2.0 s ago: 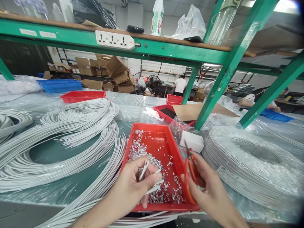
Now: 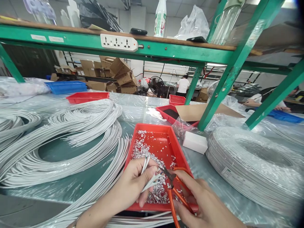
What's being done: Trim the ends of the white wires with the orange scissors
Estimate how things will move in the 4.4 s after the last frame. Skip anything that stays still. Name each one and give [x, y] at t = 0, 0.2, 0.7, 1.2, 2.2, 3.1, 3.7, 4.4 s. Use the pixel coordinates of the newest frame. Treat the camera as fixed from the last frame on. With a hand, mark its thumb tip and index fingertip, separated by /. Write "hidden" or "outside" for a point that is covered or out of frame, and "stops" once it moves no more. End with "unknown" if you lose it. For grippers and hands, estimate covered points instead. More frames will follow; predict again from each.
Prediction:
orange-handled scissors: [176, 189] [177, 191] [177, 191] [189, 180] [176, 190] [183, 185] [184, 194] [184, 200]
small bunch of white wires: [148, 176] [149, 176] [149, 178] [147, 174] [144, 177] [149, 182] [149, 186] [153, 187]
left hand: [160, 165]/[156, 178] [160, 166]/[156, 179] [159, 166]/[157, 179] [159, 164]/[156, 178] [159, 164]/[158, 176] [156, 167]/[156, 177] [160, 173]/[157, 178] [162, 179]/[159, 184]
right hand: [180, 199]/[169, 178] [181, 201]/[170, 178] [182, 202]/[170, 179] [185, 184]/[181, 158] [179, 201]/[168, 174] [179, 192]/[172, 166] [183, 212]/[173, 180] [188, 213]/[175, 183]

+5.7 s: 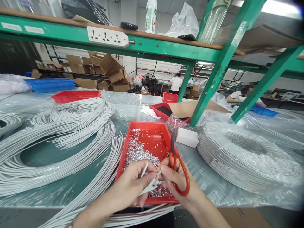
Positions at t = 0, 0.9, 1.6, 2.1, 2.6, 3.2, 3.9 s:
orange-handled scissors: [175, 163] [169, 155] [171, 185] [172, 186] [171, 185] [172, 173] [177, 175]
small bunch of white wires: [150, 181] [153, 185] [149, 184] [150, 184] [134, 191] [147, 185] [148, 187]
left hand: [160, 170]/[155, 180] [162, 178]/[161, 183] [153, 170]/[151, 180] [154, 173]/[148, 179] [152, 176]/[143, 197] [153, 168]/[149, 184] [152, 172]/[150, 185]
right hand: [161, 169]/[161, 174] [160, 155]/[158, 155] [173, 203]/[160, 175] [175, 198]/[162, 173] [177, 195]/[161, 172] [148, 175]/[155, 175] [149, 177]/[157, 179]

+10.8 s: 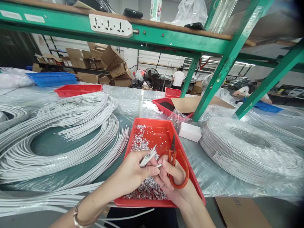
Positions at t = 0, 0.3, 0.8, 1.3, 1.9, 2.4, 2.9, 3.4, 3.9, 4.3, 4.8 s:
orange-handled scissors: [175, 162] [187, 156] [180, 171] [175, 174] [175, 174] [186, 166] [176, 155] [173, 155] [176, 159] [177, 160] [172, 160]
small bunch of white wires: [148, 160] [149, 162] [149, 156] [151, 154] [149, 154] [150, 156] [150, 155] [149, 153] [150, 153] stops
left hand: [160, 168]/[157, 171] [163, 170]/[159, 177] [162, 155]/[157, 157] [162, 156]/[158, 157] [161, 156]/[155, 158] [158, 156]/[157, 163] [161, 156]/[157, 160] [162, 154]/[157, 157] [161, 155]/[156, 160] [161, 156]/[156, 161] [164, 159]/[156, 162]
right hand: [162, 156]/[162, 172] [167, 154]/[167, 160] [175, 183]/[173, 156] [176, 181]/[170, 162] [175, 178]/[169, 162] [170, 169]/[166, 163] [157, 156]/[162, 157] [156, 156]/[160, 159] [159, 157]/[162, 156] [158, 157]/[160, 157] [159, 161]/[165, 166]

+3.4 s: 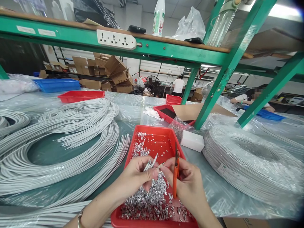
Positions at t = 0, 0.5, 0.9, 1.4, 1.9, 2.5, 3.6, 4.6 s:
orange-handled scissors: [176, 170] [180, 174] [180, 176] [175, 175] [181, 165] [179, 163] [186, 178] [182, 169]
right hand: [158, 170]/[162, 173] [161, 171]/[164, 169] [160, 171]/[163, 171] [161, 175]/[168, 182] [168, 164]/[167, 158] [170, 175]/[169, 152] [180, 188]/[176, 162] [160, 172]/[166, 177]

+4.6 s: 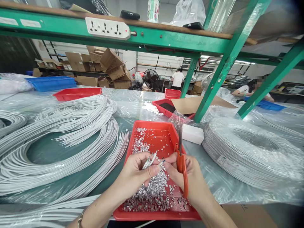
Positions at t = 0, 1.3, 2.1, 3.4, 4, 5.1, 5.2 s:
orange-handled scissors: [181, 162] [183, 181] [186, 183] [176, 161] [178, 164] hidden hidden
small bunch of white wires: [150, 163] [152, 170] [148, 174] [149, 176] [143, 174] [143, 196] [144, 197]
left hand: [163, 166]/[157, 166] [163, 158]/[159, 162] [160, 164]/[157, 171] [163, 170]/[158, 173] [144, 177]/[139, 187] [154, 198]/[153, 201] [154, 199]/[154, 202]
right hand: [159, 166]/[165, 170] [183, 195]/[174, 167] [186, 189]/[173, 172] [160, 161]/[167, 169] [167, 164]/[162, 168] unknown

